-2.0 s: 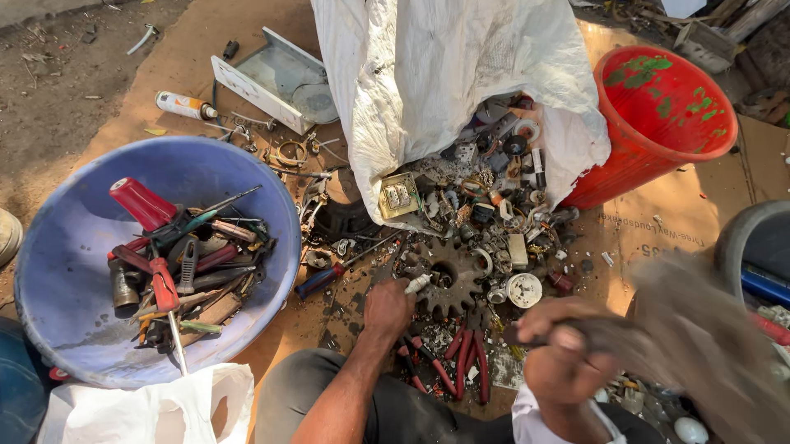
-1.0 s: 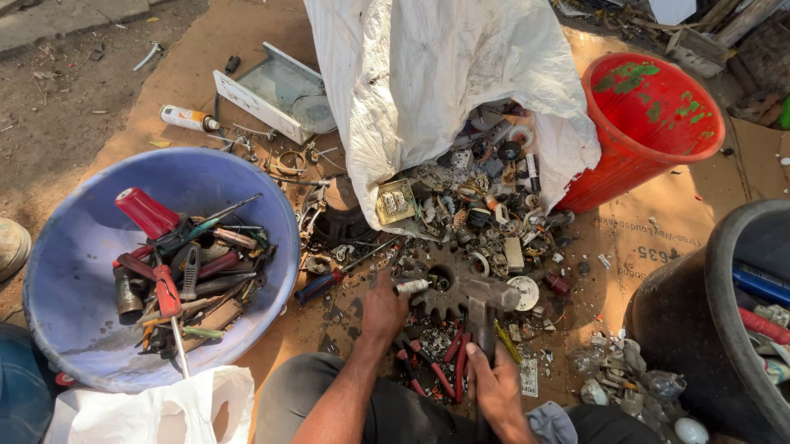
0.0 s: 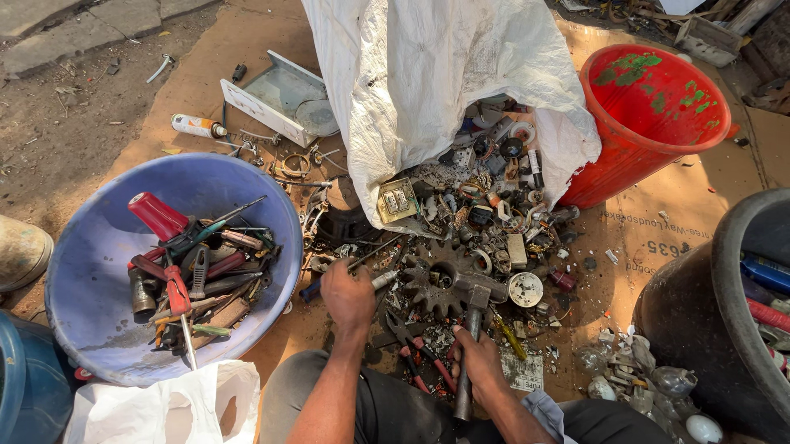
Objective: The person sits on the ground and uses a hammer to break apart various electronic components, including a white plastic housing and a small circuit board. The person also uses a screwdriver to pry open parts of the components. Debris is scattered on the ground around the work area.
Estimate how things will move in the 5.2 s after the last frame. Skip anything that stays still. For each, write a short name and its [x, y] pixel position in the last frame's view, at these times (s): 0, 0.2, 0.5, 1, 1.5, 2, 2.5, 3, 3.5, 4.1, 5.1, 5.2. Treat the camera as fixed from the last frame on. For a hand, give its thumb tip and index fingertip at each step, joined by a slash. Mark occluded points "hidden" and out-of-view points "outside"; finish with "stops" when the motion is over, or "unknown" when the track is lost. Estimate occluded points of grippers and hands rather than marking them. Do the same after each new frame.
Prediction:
small white cylindrical plastic component: [384, 280] [387, 277] [387, 271] [443, 274] stops
left hand: [362, 266]/[350, 259] [374, 282]/[372, 266] [380, 285]/[375, 270] [399, 265]/[382, 257] [374, 255]/[359, 248] [396, 262]/[380, 251] [429, 274]/[410, 255] [435, 281]/[424, 271] [426, 265]/[403, 249] [433, 278]/[424, 264] [431, 272]/[421, 257] [428, 271]/[416, 257]

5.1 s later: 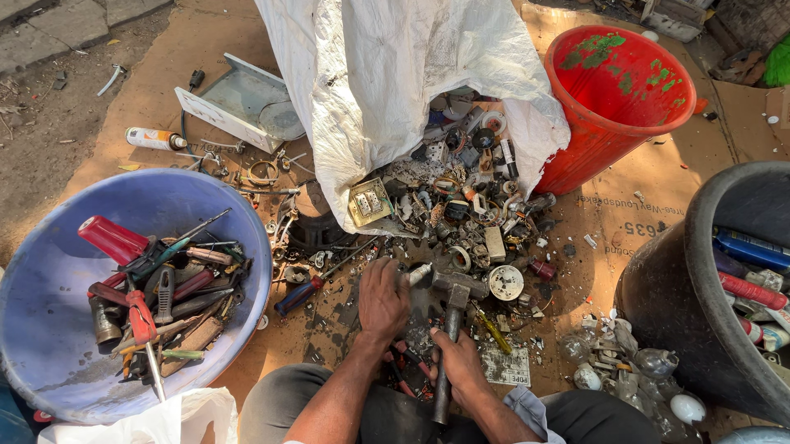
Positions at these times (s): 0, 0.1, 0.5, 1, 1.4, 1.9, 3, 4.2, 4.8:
steel hammer with dark handle: [452, 323] [453, 324] [452, 324] [452, 324] [452, 324] [453, 324] [453, 324] [452, 325] [438, 305]
small white cylindrical plastic component: [418, 274] [417, 274] [416, 273] [420, 276] [420, 276] [418, 272] [419, 274] [407, 271] [398, 284]
left hand: [406, 274]/[394, 260] [402, 273]/[390, 259] [403, 282]/[402, 269] [404, 273]/[392, 262] [414, 284]/[401, 268] [407, 284]/[402, 273] [414, 290]/[401, 273] [395, 283]/[392, 263] [384, 299]/[384, 287]
right hand: [434, 331]/[436, 335] [433, 330]/[436, 335] [433, 332]/[435, 336] [433, 332]/[437, 338] [433, 332]/[436, 337] [433, 332]/[436, 338] [433, 332]/[434, 338] [432, 333]/[436, 338] [424, 323]/[436, 316]

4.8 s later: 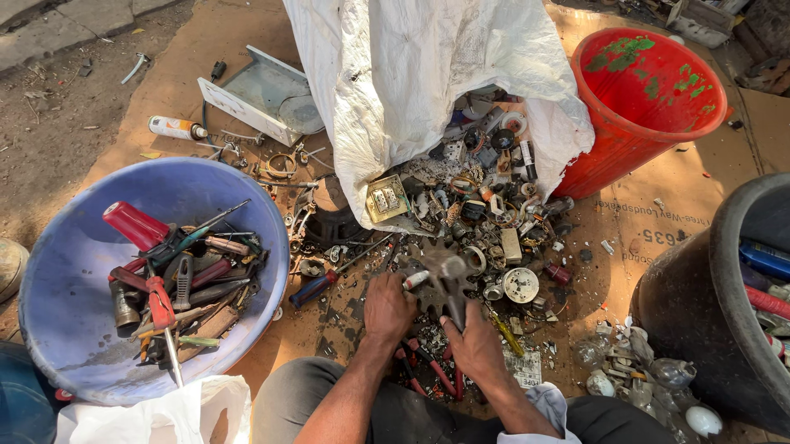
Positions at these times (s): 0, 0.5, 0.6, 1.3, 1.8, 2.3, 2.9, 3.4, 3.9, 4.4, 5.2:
steel hammer with dark handle: [456, 302] [446, 301] [448, 303] [495, 302] [490, 306] [488, 307] [449, 305] [443, 303] [438, 305] [482, 303] [466, 317]
small white cylindrical plastic component: [416, 280] [409, 278] [408, 280] [433, 272] [433, 272] [431, 267] [407, 280] [401, 280] [399, 282] [406, 279] [400, 283]
left hand: [401, 295]/[401, 283] [400, 293]/[396, 278] [402, 293]/[396, 279] [376, 276]/[371, 274] [407, 276]/[390, 254] [423, 282]/[415, 270] [397, 287]/[391, 280] [393, 289]/[388, 280] [391, 291]/[386, 285] [394, 291]/[389, 284] [387, 292]/[396, 271]
right hand: [442, 320]/[453, 313] [442, 315]/[452, 319] [440, 315]/[448, 319] [482, 304]/[481, 310] [476, 307]/[479, 315] [472, 309]/[478, 316] [440, 321]/[447, 323] [441, 319]/[447, 322] [438, 312]/[445, 313] [454, 301]/[460, 302] [456, 325]/[456, 338]

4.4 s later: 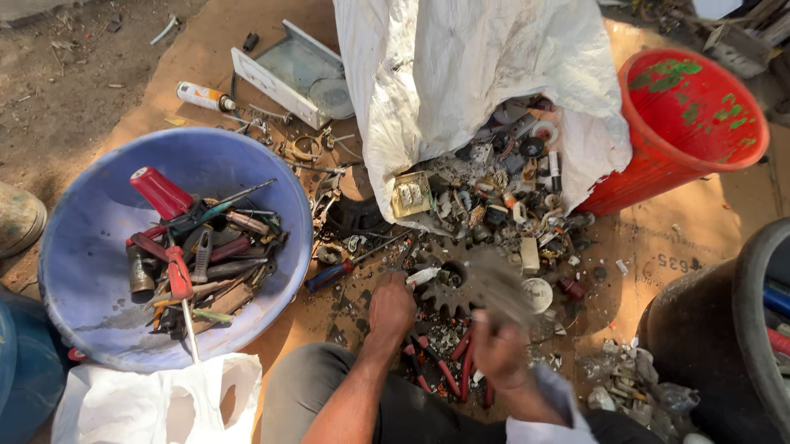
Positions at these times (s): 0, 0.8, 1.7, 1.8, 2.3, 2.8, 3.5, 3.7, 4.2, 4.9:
steel hammer with dark handle: [501, 308] [479, 320] [475, 321] [475, 323] [478, 327] [470, 325] [470, 325] [470, 326] [476, 318] [449, 276]
small white cylindrical plastic component: [422, 276] [418, 279] [414, 277] [421, 277] [497, 304] hidden hidden hidden hidden hidden
small white and metal end fragment: hidden [438, 262] [438, 262] [438, 262] [438, 262] [434, 262] [421, 252] [416, 256] [418, 271] [417, 273]
left hand: [408, 287]/[403, 279] [402, 288]/[414, 268] [417, 284]/[415, 266] [417, 283]/[423, 265] [461, 313]/[456, 286] [438, 265]/[425, 259] [422, 255]/[410, 246] [415, 259]/[411, 252] [415, 276]/[410, 268] [420, 280]/[417, 271]
right hand: [473, 304]/[477, 304] [467, 327]/[466, 340] [457, 331]/[460, 334] [452, 334]/[459, 334] [498, 307]/[502, 296] [461, 327]/[480, 320] [462, 321]/[482, 317] [462, 321]/[483, 315] [462, 317]/[465, 318] [445, 286]/[457, 260]

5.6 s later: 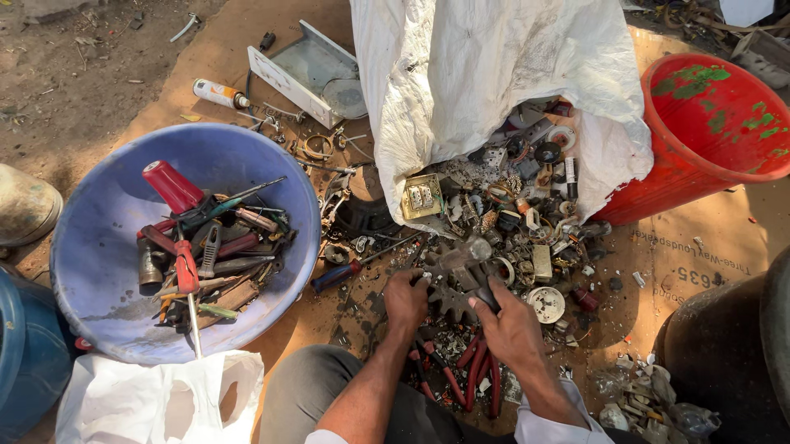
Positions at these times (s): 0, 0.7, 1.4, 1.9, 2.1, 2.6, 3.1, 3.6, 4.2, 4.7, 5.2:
steel hammer with dark handle: [485, 290] [456, 294] [460, 293] [455, 295] [483, 289] [459, 337] stops
small white and metal end fragment: [426, 277] hidden hidden hidden hidden [425, 293] [416, 277] [433, 274] [429, 281] [434, 286] [442, 306]
yellow-handled screwdriver: [520, 355] [520, 355] [520, 355] [520, 355] [520, 355] [520, 355] [524, 345] [497, 330] [449, 304] [449, 307] [460, 322]
left hand: [426, 280]/[421, 272] [425, 286]/[411, 266] [425, 288]/[409, 265] [424, 289]/[410, 265] [425, 280]/[411, 258] [415, 289]/[428, 280] [407, 273]/[414, 263] [426, 268]/[438, 258] [425, 266]/[436, 268] [434, 273]/[442, 275] [447, 294]/[451, 294]
right hand: [472, 300]/[488, 277] [453, 306]/[467, 280] [454, 301]/[466, 276] [458, 302]/[470, 275] [475, 301]/[484, 287] [452, 346]/[466, 341] [514, 342]/[524, 325] [502, 329]/[494, 326] [448, 309]/[449, 298] [448, 310]/[452, 301] [459, 321]/[467, 329]

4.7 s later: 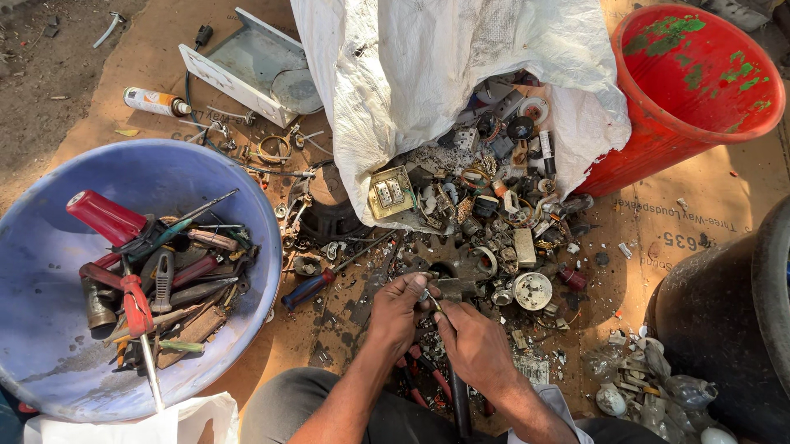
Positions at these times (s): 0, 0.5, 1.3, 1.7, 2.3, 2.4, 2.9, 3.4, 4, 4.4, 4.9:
small white and metal end fragment: [422, 294] [432, 315] [433, 299] [431, 301] [421, 283] [423, 284] [422, 288] [418, 291] [417, 287] [432, 299] [412, 283]
yellow-handled screwdriver: [441, 312] [454, 326] [451, 306] [447, 312] [436, 308] [439, 309] [440, 309] [438, 307] [443, 314] [448, 312] [445, 307]
left hand: [420, 278]/[429, 278] [437, 299]/[442, 298] [428, 288]/[436, 288] [422, 284]/[429, 283] [412, 274]/[426, 272] [413, 274]/[426, 273] [413, 277]/[429, 277] [406, 278]/[423, 282] [407, 276]/[421, 275] [428, 290]/[438, 286] [399, 270]/[414, 271]
right hand: [439, 320]/[443, 308] [452, 330]/[462, 336] [433, 313]/[433, 297] [431, 318]/[438, 311] [433, 318]/[434, 298] [434, 318]/[438, 297] [441, 320]/[438, 291] [435, 319]/[433, 299] [433, 313]/[435, 297] [440, 308]/[440, 305] [439, 319]/[434, 307]

